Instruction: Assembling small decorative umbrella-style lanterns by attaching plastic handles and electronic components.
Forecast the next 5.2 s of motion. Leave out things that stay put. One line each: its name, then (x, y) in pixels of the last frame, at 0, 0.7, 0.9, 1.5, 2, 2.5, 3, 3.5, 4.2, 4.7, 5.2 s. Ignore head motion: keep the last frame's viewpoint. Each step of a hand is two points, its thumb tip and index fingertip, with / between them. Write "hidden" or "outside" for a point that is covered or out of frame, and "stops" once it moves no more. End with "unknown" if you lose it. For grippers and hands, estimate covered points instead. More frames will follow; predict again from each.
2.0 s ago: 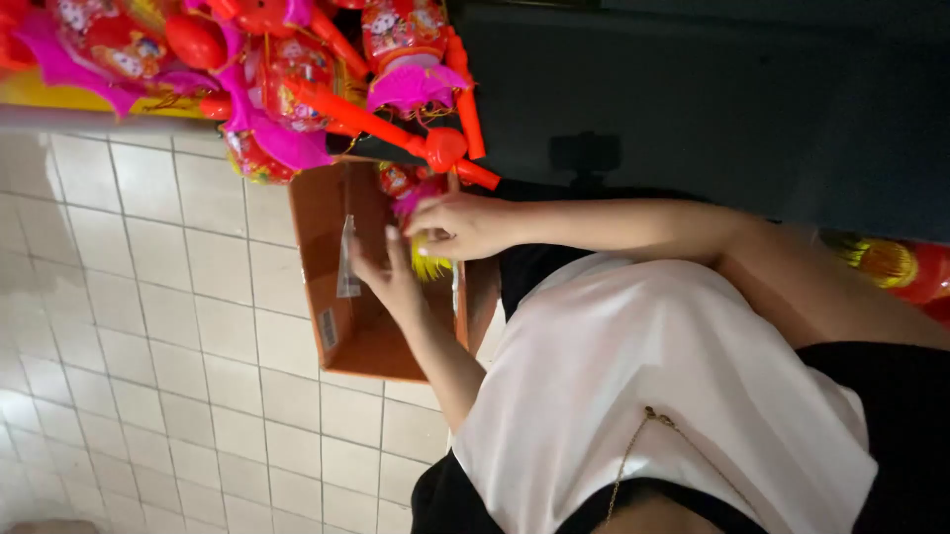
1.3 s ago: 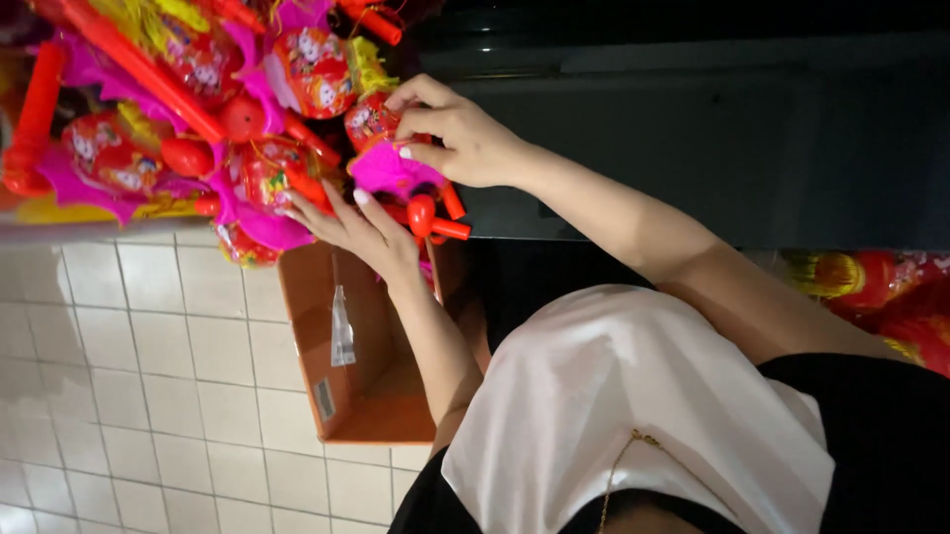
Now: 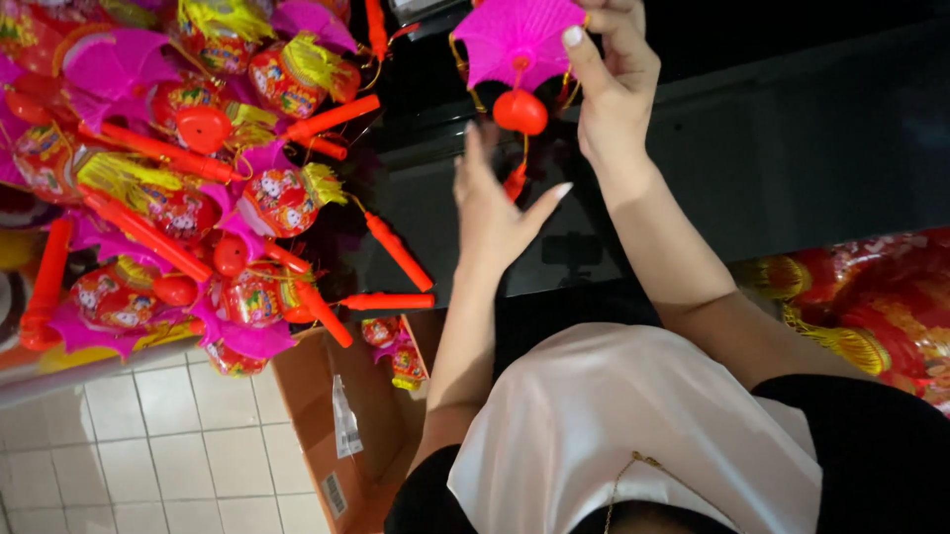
red lantern with pink roof and yellow tassel: (517, 33) (527, 176) (527, 169) (493, 127) (515, 91) (513, 85) (500, 105) (503, 97) stops
red plastic lantern handle: (515, 181) (473, 151) (462, 143) (431, 118) (452, 128) (475, 144) (467, 156) (477, 154) (473, 154) stops
left hand: (564, 192)/(468, 132) (489, 109)/(499, 130) (431, 66)/(460, 68) (378, 81)/(392, 49) (414, 69)/(428, 50) (489, 108)/(488, 64) (473, 104)/(495, 87) (486, 109)/(502, 82) (478, 100)/(493, 74) (479, 99)/(493, 71) (459, 87)/(480, 73)
right hand: (571, 32)/(576, 30) (579, 104)/(558, 59) (563, 116)/(489, 92) (522, 125)/(495, 82) (542, 117)/(517, 45) (531, 107)/(519, 43) (527, 103)/(506, 55) (533, 79)/(503, 73) (527, 76)/(500, 66) (527, 75)/(501, 64) (523, 93)/(512, 56)

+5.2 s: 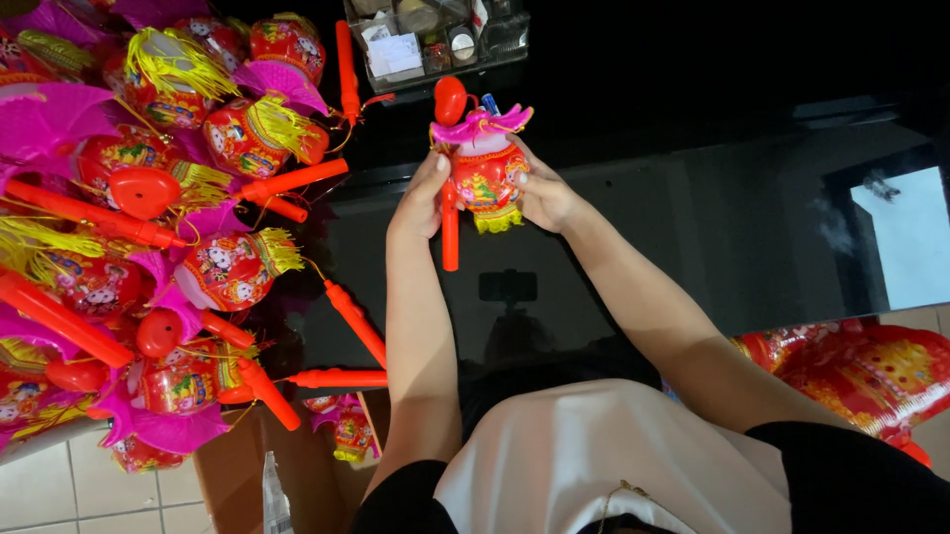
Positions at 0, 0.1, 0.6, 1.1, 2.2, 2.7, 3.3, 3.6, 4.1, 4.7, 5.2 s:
red plastic lantern handle: (448, 220) (441, 218) (435, 219) (434, 217) (435, 217) (435, 216) (449, 221) (440, 240) (450, 238) stops
left hand: (445, 160)/(463, 146) (439, 157)/(457, 138) (436, 154)/(445, 139) (437, 152)/(439, 140) (437, 153)/(442, 157) (432, 154)/(438, 154) (487, 196)/(465, 132) (492, 191)/(475, 144) (505, 199)/(477, 140) (515, 211)/(481, 151) (489, 189)/(464, 146)
right hand: (510, 172)/(497, 133) (510, 178)/(498, 129) (514, 182)/(485, 134) (513, 182)/(483, 136) (513, 184)/(485, 141) (512, 188)/(493, 132) (504, 175)/(508, 110) (494, 190)/(491, 133) (512, 180)/(531, 155) (519, 170)/(520, 169) (539, 227)/(530, 220)

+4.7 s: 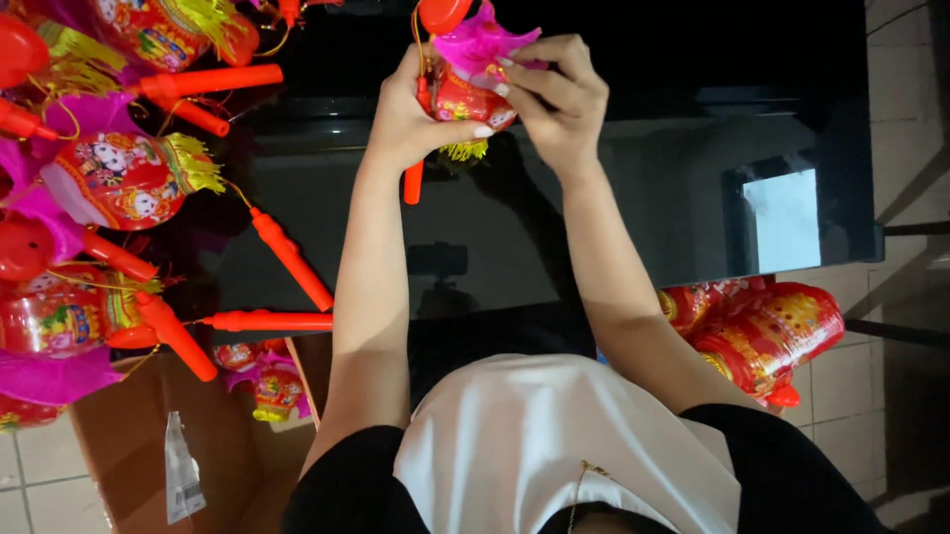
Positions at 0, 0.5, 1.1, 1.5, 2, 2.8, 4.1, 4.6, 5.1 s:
red lantern with pink roof and yellow tassel: (472, 86) (454, 76) (464, 73) (460, 67) (469, 85) (460, 106) (431, 134) (456, 172) (378, 146)
red plastic lantern handle: (414, 166) (412, 159) (430, 157) (428, 153) (423, 154) (396, 163) (490, 122) (545, 55) (493, 146)
left hand: (488, 130)/(455, 55) (460, 102)/(434, 49) (488, 111)/(448, 49) (487, 96)/(440, 38) (466, 120)/(449, 37) (438, 117)/(442, 61) (365, 90)/(361, 51) (421, 170)/(464, 140) (342, 116)/(367, 105)
right hand: (502, 73)/(503, 71) (523, 136)/(513, 129) (485, 39)/(492, 51) (488, 56)/(505, 85) (513, 69)/(518, 52) (483, 124)/(457, 66) (493, 138)/(469, 104) (547, 44)/(541, 20) (498, 127)/(472, 131)

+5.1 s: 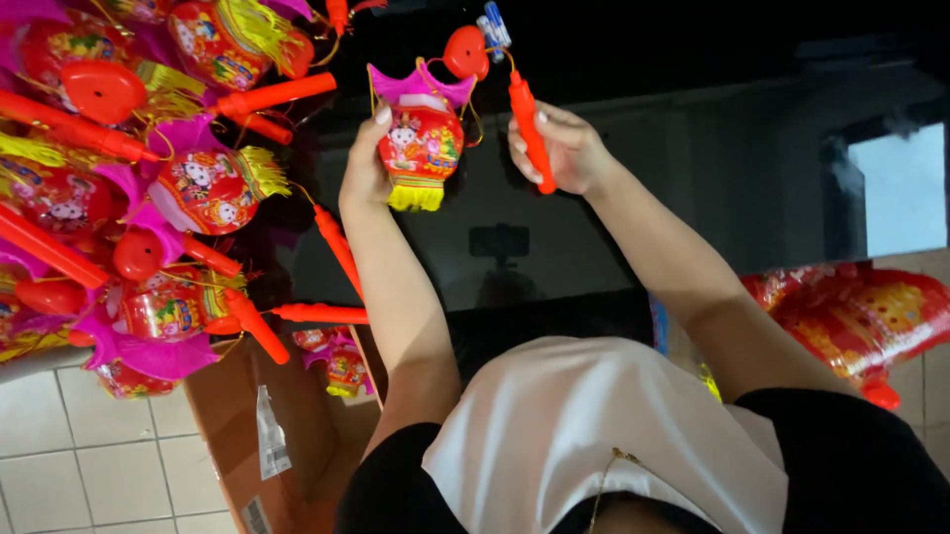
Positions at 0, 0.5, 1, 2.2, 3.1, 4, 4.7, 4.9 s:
red lantern with pink roof and yellow tassel: (420, 141) (396, 158) (361, 143) stops
red plastic lantern handle: (531, 133) (539, 116) (540, 112) (516, 111) (513, 100) (486, 85) (496, 87) (499, 85)
left hand: (385, 115)/(408, 102) (378, 141)/(343, 109) (544, 103)/(532, 95) (514, 100)/(520, 71) (523, 101)/(522, 72) (470, 73)/(476, 55) stops
right hand: (536, 114)/(510, 120) (535, 101)/(514, 111) (538, 103)/(519, 104) (524, 104)/(513, 132) (521, 108)/(522, 140) (524, 102)/(514, 122) (527, 103)/(539, 132) (522, 107)/(541, 107)

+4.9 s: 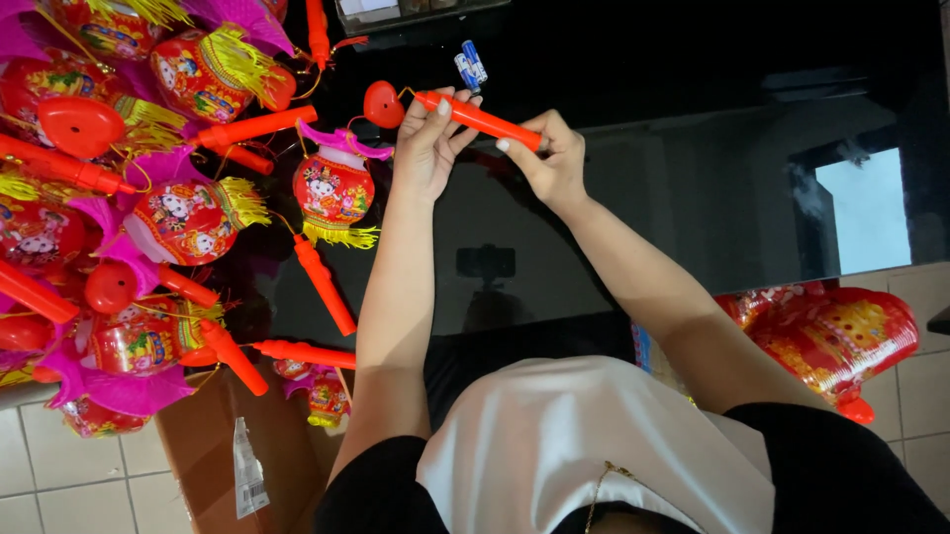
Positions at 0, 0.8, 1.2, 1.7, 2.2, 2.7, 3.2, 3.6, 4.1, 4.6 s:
red plastic lantern handle: (478, 120) (475, 121) (479, 118) (479, 126) (479, 134) (485, 125) (490, 128) (463, 131) (464, 136) (472, 155)
blue and white battery: (466, 71) (466, 71) (466, 71) (466, 71) (466, 71) (466, 71) (466, 71) (466, 71) (493, 84) (518, 95)
blue and white battery: (475, 61) (475, 61) (475, 61) (475, 61) (475, 61) (475, 61) (475, 61) (475, 61) (504, 70) (531, 79)
left hand: (445, 104)/(451, 92) (448, 109)/(453, 94) (448, 104)/(450, 96) (461, 107)/(461, 100) (469, 103)/(456, 116) (457, 101)/(468, 101) (473, 115)/(449, 115) (454, 99)/(438, 105) (460, 100)/(449, 105) (478, 126)/(460, 126)
right hand: (501, 141)/(520, 141) (519, 123)/(526, 160) (508, 132)/(519, 147) (494, 146)/(493, 143) (483, 160)/(502, 138) (494, 142)/(492, 126) (489, 151)/(490, 115) (465, 87)/(494, 32) (460, 78)/(472, 67) (525, 78)/(519, 62)

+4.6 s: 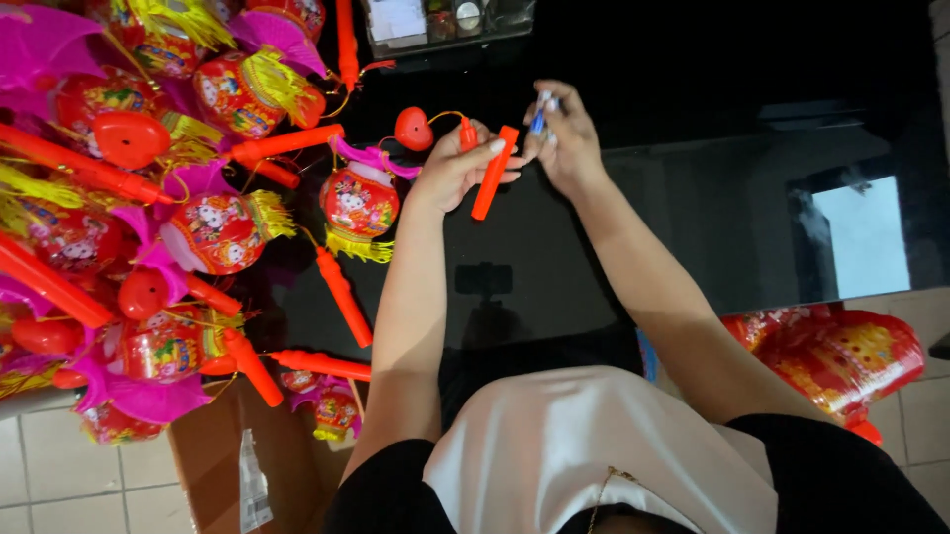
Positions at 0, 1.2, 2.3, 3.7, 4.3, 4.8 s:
blue and white battery: (539, 119) (526, 134) hidden hidden hidden hidden
blue and white battery: (551, 104) (549, 124) (556, 145) (528, 116) (524, 134) (533, 148)
left hand: (501, 147)/(483, 146) (515, 170)/(483, 161) (505, 151)/(477, 153) (510, 156)/(481, 154) (509, 153)/(479, 154) (520, 172)/(489, 167)
right hand: (546, 103)/(540, 88) (539, 120)/(531, 110) (553, 111)/(529, 121) (525, 126)/(529, 87) (531, 132)/(517, 122) (533, 154)/(528, 107)

